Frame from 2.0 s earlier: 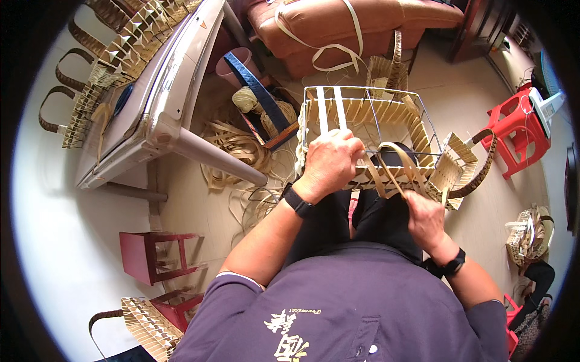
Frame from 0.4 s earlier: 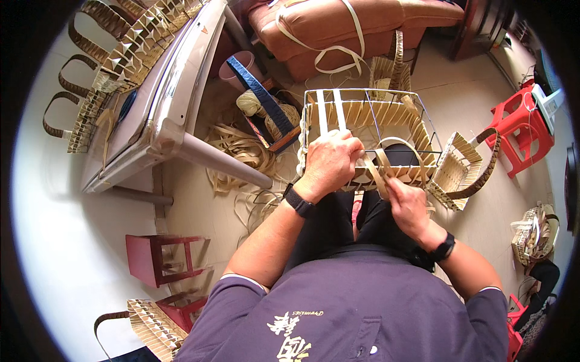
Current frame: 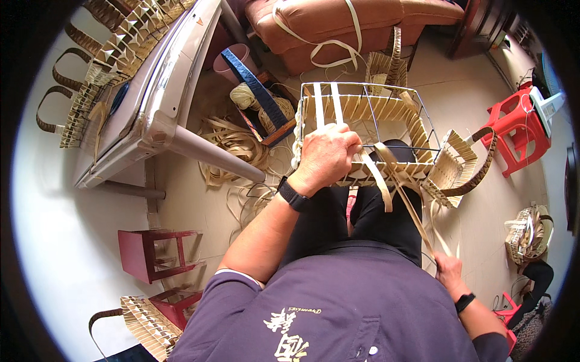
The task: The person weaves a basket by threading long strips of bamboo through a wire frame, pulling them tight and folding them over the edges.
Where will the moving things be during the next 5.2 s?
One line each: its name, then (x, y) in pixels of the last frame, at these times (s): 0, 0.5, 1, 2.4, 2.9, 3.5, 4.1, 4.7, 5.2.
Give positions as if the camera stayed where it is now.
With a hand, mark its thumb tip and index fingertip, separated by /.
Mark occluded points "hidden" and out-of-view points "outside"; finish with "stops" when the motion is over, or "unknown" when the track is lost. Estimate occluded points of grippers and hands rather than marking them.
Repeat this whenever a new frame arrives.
long bamboo weaving strip: (410, 206) (396, 211) (390, 163) (382, 156) (405, 204) (397, 205) (406, 178) (382, 168) (385, 160)
right hand: (445, 267)/(441, 264) (438, 282)/(437, 277) (410, 183)/(409, 177) (396, 170)/(397, 168) (443, 273)/(441, 274) (445, 235)/(443, 229) (481, 182)/(488, 187) (395, 195)/(402, 180) (390, 194)/(388, 192)

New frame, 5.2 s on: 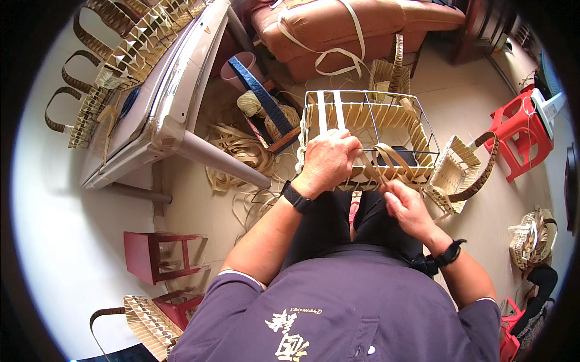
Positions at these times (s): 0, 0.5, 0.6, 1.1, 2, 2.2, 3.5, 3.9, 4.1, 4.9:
long bamboo weaving strip: (386, 167) (409, 212) (410, 212) (396, 194) (438, 224) (435, 214) (363, 154) (409, 166) (426, 168) (393, 141)
left hand: (365, 160)/(360, 160) (365, 159)/(360, 159) (365, 159)/(360, 159) (364, 160)/(359, 160) (370, 162)/(366, 162) (362, 160)/(356, 160) (377, 167)/(361, 162) (363, 153)/(354, 160) stops
right hand: (391, 200)/(389, 197) (452, 288)/(449, 287) (454, 298)/(452, 299) (416, 220)/(417, 200) (484, 314)/(485, 315) (496, 292)/(494, 296) (373, 178)/(379, 175) (471, 200)/(466, 191) (517, 202)/(515, 198) (423, 190)/(422, 173)

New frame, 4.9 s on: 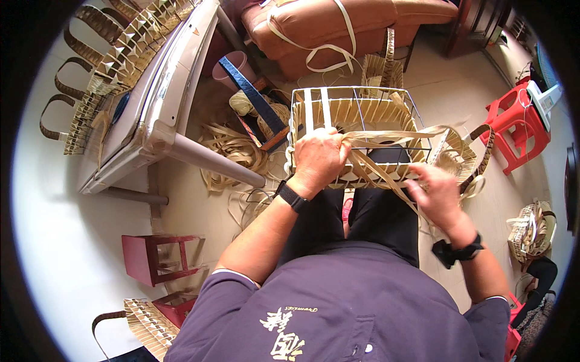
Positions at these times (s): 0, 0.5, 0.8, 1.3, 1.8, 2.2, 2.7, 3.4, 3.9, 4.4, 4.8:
long bamboo weaving strip: (388, 137) (375, 165) (370, 182) (403, 207) (389, 195) (375, 170) (411, 206) (372, 180) (394, 188) (387, 216) (376, 203)
left hand: (354, 152)/(344, 155) (355, 155)/(345, 156) (355, 150)/(344, 158) (366, 152)/(348, 161) (360, 160)/(348, 160) (363, 161)/(351, 160) (366, 161)/(353, 160) (360, 159)/(347, 160) stops
right hand: (419, 186)/(418, 169) (395, 182)/(395, 184) (404, 219)/(404, 220) (461, 310)/(461, 310) (434, 231)/(430, 224) (388, 192)/(391, 185) (456, 276)/(454, 275) (396, 205)/(394, 193) (417, 214)/(414, 209) (465, 343)/(467, 339) (393, 209)/(391, 192)

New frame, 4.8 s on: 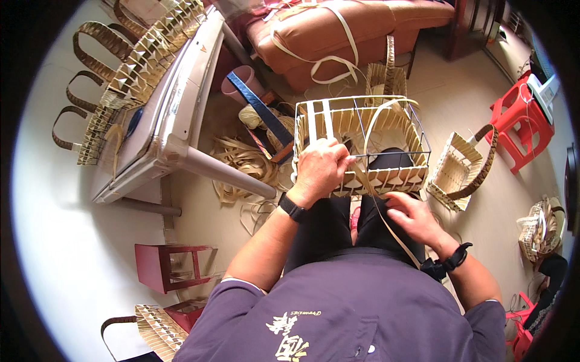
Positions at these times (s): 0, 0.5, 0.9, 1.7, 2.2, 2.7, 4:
wire-frame basket with woven sides: (362, 145) (362, 147) (357, 149) (353, 148) (367, 149) (354, 153) (353, 157)
long bamboo weaving strip: (379, 210) (396, 199) (374, 194) (408, 98) (403, 27) (340, 91) (348, 100)
left hand: (361, 167)/(349, 169) (368, 169)/(355, 170) (360, 163)/(350, 169) (382, 135)/(375, 134) (369, 98)/(368, 96) (350, 101)/(347, 105) (349, 111)/(346, 114)
right hand: (396, 215)/(394, 199) (477, 279)/(477, 280) (434, 231)/(431, 221) (450, 117)/(449, 110) (462, 16)/(459, 11) (354, 100)/(347, 97) (369, 105)/(364, 109)

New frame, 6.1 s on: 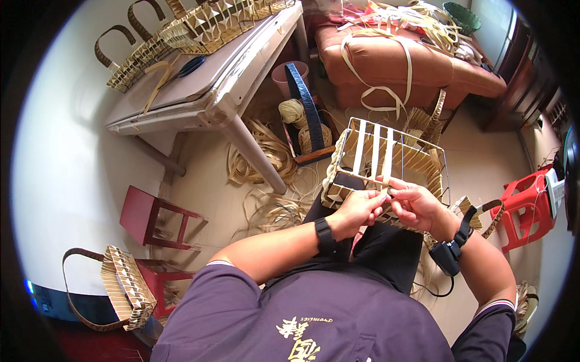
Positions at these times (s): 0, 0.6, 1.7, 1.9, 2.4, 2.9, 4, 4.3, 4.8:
wire-frame basket with woven sides: (384, 172) (392, 174) (390, 174) (393, 177) (397, 176) (400, 178) (386, 175) (397, 178) (400, 178)
long bamboo weaving strip: (382, 188) (365, 209) (437, 262) (445, 257) (396, 224) (405, 262) (402, 259) (404, 246) (406, 242)
left hand: (389, 203)/(395, 208) (370, 208)/(369, 208) (386, 192)/(384, 191) (388, 196)/(387, 195) (386, 195)/(385, 194) (390, 202)/(388, 202) stops
right hand: (399, 196)/(384, 185) (387, 203)/(380, 212) (453, 332)/(449, 326) (461, 324)/(460, 318) (411, 237)/(413, 234) (430, 350)/(433, 351) outside (441, 300)/(440, 303) (425, 305)/(425, 310)

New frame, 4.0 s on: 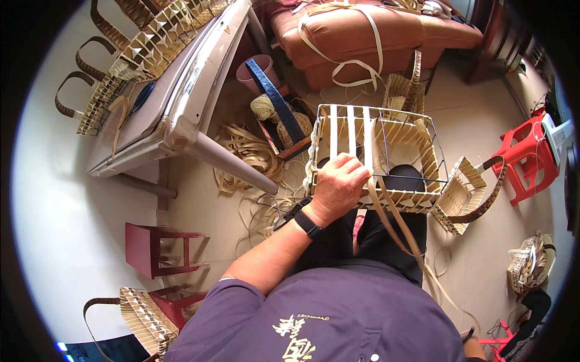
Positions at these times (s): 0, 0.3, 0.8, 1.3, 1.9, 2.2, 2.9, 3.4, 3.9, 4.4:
wire-frame basket with woven sides: (378, 158) (390, 159) (393, 159) (389, 158) (389, 159) (393, 160) (391, 160) (388, 155) (393, 157) (393, 155)
long bamboo weaving strip: (407, 235) (409, 232) (409, 221) (410, 226) (404, 230) (404, 229) (404, 240) (387, 202) (385, 202) (409, 219)
right hand: (462, 334)/(464, 333) (453, 270)/(453, 273) (438, 278)/(439, 282) (439, 241)/(436, 236) (463, 316)/(466, 315) (453, 259)/(452, 257) (453, 320)/(456, 318) (399, 209)/(398, 203) (389, 213)/(387, 206) (440, 268)/(442, 270)

